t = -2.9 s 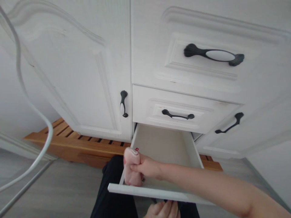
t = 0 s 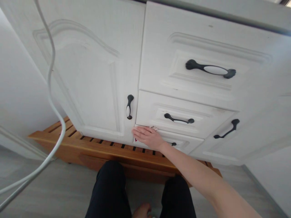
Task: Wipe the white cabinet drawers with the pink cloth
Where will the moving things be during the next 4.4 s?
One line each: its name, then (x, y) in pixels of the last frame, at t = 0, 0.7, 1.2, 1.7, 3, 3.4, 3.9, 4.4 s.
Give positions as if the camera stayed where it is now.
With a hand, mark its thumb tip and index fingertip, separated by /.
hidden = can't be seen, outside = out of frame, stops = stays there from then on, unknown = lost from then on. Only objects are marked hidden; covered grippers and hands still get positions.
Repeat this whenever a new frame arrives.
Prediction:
pink patterned cloth: (143, 132) (203, 150) (150, 132) (145, 135) (137, 139) (144, 146) (185, 155) (194, 186)
right hand: (142, 139)/(132, 137) (210, 159)/(202, 148) (148, 136)/(141, 131) (139, 143)/(135, 139) (133, 144)/(126, 139) (145, 149)/(138, 149) (185, 158)/(178, 158) (196, 181)/(194, 176)

